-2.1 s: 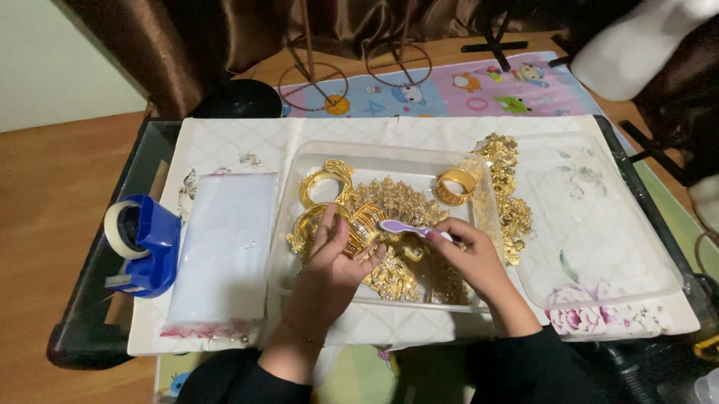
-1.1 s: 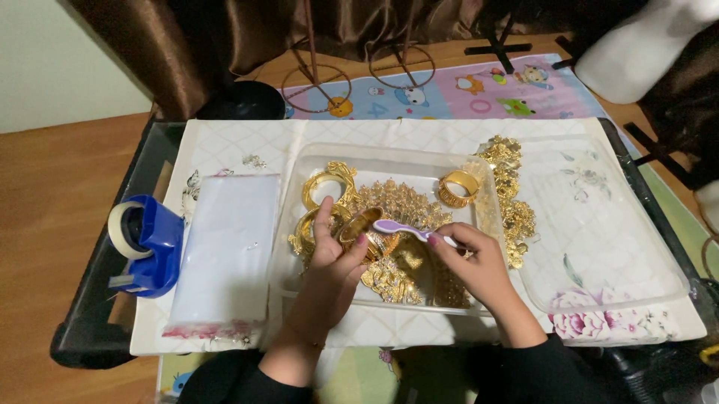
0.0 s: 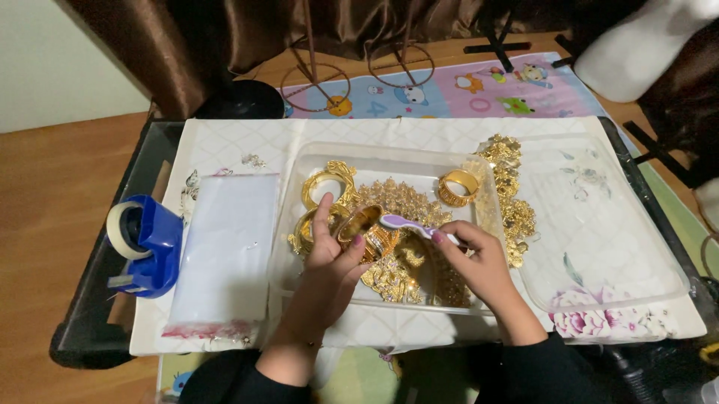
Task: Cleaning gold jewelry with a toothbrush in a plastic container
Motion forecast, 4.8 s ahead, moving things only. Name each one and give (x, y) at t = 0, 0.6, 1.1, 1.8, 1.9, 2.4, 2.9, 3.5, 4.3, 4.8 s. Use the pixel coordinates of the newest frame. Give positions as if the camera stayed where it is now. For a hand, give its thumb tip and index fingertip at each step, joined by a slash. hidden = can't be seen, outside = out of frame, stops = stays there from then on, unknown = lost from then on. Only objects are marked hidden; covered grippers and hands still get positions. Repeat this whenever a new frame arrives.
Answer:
purple and white toothbrush: (427, 232) (446, 231) (439, 235) (441, 228) (436, 240) (439, 242) (446, 226) (433, 240) (440, 238) (426, 244)
wide gold bangle with stones: (366, 233) (384, 245) (381, 241) (376, 239) (374, 236) (374, 234) (380, 239) (378, 245) (379, 243) (375, 240)
left hand: (368, 241)/(333, 198) (374, 250)/(356, 201) (380, 256)/(351, 200) (392, 254)/(343, 198) (395, 255)/(339, 195) (395, 261)/(344, 198) (385, 259)/(347, 198) (376, 266)/(382, 253) (377, 261)/(368, 254) (376, 263)/(394, 253)
right hand: (438, 237)/(437, 238) (453, 229)/(454, 240) (449, 228)/(448, 238) (451, 224)/(457, 240) (447, 227)/(456, 242) (453, 229)/(463, 243) (459, 222)/(464, 238) (443, 232)/(442, 245) (448, 227)/(450, 245) (435, 233)/(441, 248)

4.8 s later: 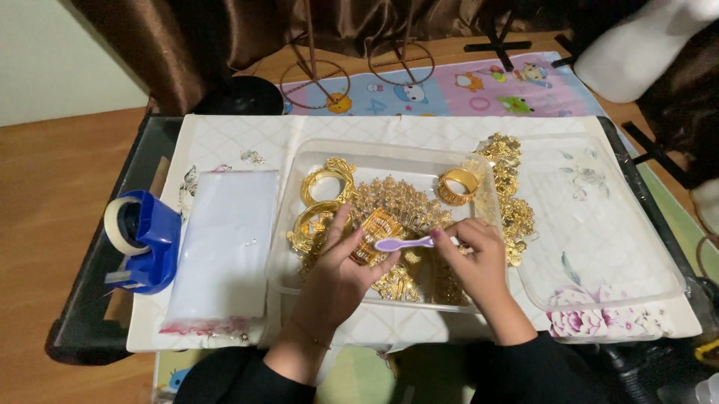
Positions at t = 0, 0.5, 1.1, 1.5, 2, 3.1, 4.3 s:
purple and white toothbrush: (427, 241) (439, 233) (441, 219) (441, 236) (431, 242) (443, 231) (441, 241)
left hand: (377, 260)/(395, 250) (374, 260)/(398, 253) (380, 238)/(355, 201) (377, 251)/(361, 207) (375, 246)/(357, 207) (389, 249)/(352, 202) (383, 264)/(401, 251)
right hand: (435, 231)/(442, 245) (447, 226)/(451, 242) (453, 217)/(452, 242) (454, 221)/(459, 241) (440, 227)/(447, 247) (457, 221)/(458, 242) (452, 228)/(452, 245)

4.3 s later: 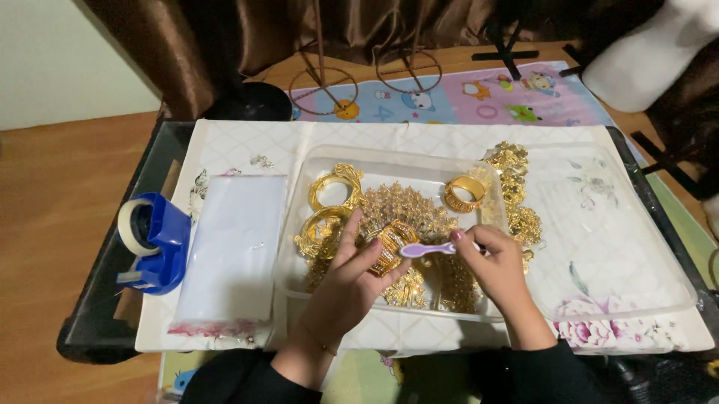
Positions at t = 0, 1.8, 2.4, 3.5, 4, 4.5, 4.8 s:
purple and white toothbrush: (447, 248) (452, 233) (452, 245) (457, 240) (454, 237) (444, 248) (452, 239)
left hand: (388, 269)/(407, 257) (385, 264)/(381, 252) (396, 272)/(401, 251) (375, 254)/(388, 223) (387, 268)/(407, 255) (392, 263)/(340, 203) (399, 269)/(345, 204)
right hand: (458, 235)/(457, 252) (461, 224)/(463, 254) (460, 230)/(461, 255) (466, 226)/(467, 257) (467, 223)/(468, 255) (458, 230)/(461, 256) (468, 226)/(470, 250)

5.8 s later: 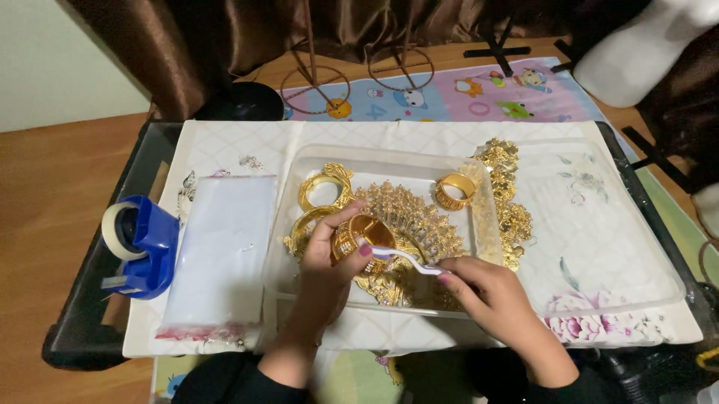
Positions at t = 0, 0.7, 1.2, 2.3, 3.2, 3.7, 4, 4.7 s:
purple and white toothbrush: (421, 267) (424, 269) (420, 268) (427, 272) (415, 274) (415, 283) (424, 277) (415, 285)
wide gold bangle with stones: (362, 242) (363, 243) (357, 238) (382, 244) (381, 251) (384, 249) (379, 254) (373, 237)
left hand: (367, 254)/(359, 214) (373, 242)/(371, 214) (367, 237)/(369, 207) (374, 236)/(383, 210) (367, 235)/(383, 215) (372, 237)/(382, 223) (368, 243)/(381, 229) (352, 229)/(377, 212)
right hand: (443, 280)/(438, 270) (454, 282)/(444, 260) (450, 279)/(441, 261) (450, 306)/(447, 275) (436, 306)/(433, 287) (441, 308)/(438, 292) (451, 313)/(447, 295) (445, 319)/(443, 298)

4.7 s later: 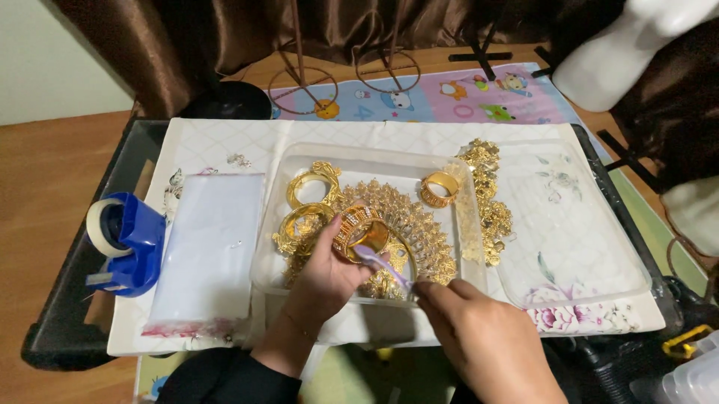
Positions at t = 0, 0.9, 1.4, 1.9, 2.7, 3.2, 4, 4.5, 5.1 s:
purple and white toothbrush: (400, 279) (396, 280) (388, 280) (387, 280) (381, 276) (399, 275) (405, 251) (411, 260) (407, 279)
wide gold bangle with stones: (359, 233) (369, 235) (366, 236) (364, 238) (359, 237) (358, 235) (350, 231) (365, 234) (379, 245)
left hand: (339, 226)/(364, 210) (334, 223)/(363, 224) (329, 221)/(356, 234) (319, 219)/(339, 243) (330, 226)/(353, 222) (333, 224)/(355, 211) (330, 222)/(338, 215) (336, 220)/(369, 218) (349, 233)/(381, 231)
right hand: (428, 311)/(426, 292) (427, 314)/(423, 287) (418, 314)/(414, 285) (419, 312)/(414, 282) (406, 307)/(404, 278) (423, 311)/(419, 287) (436, 282)/(428, 260) (436, 295)/(433, 271) (437, 311)/(434, 284)

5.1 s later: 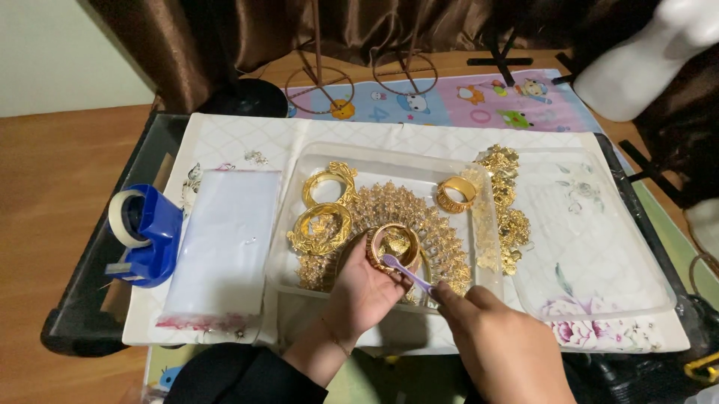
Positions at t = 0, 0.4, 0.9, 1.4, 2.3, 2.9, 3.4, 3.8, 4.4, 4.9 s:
purple and white toothbrush: (422, 284) (421, 288) (407, 294) (402, 289) (443, 236) (438, 240) (435, 237) (438, 254) (534, 186) (537, 190)
wide gold bangle with stones: (393, 248) (397, 249) (382, 249) (375, 242) (376, 236) (373, 248) (372, 246) (364, 232) (420, 210) (417, 189)
left hand: (364, 235)/(396, 235) (365, 237)/(392, 223) (362, 240)/(383, 222) (353, 231)/(369, 212) (348, 223)/(376, 220) (369, 246)/(375, 218) (369, 249)/(374, 217) (359, 205)/(363, 209) (441, 225)/(406, 189) (431, 206)/(409, 174)
right hand: (452, 318)/(449, 291) (447, 320)/(444, 296) (437, 330)/(436, 300) (431, 328)/(425, 293) (476, 265)/(472, 238) (464, 251)/(454, 238) (466, 245)/(461, 235) (467, 265)/(455, 256) (530, 201)/(517, 197) (536, 205)/(522, 199)

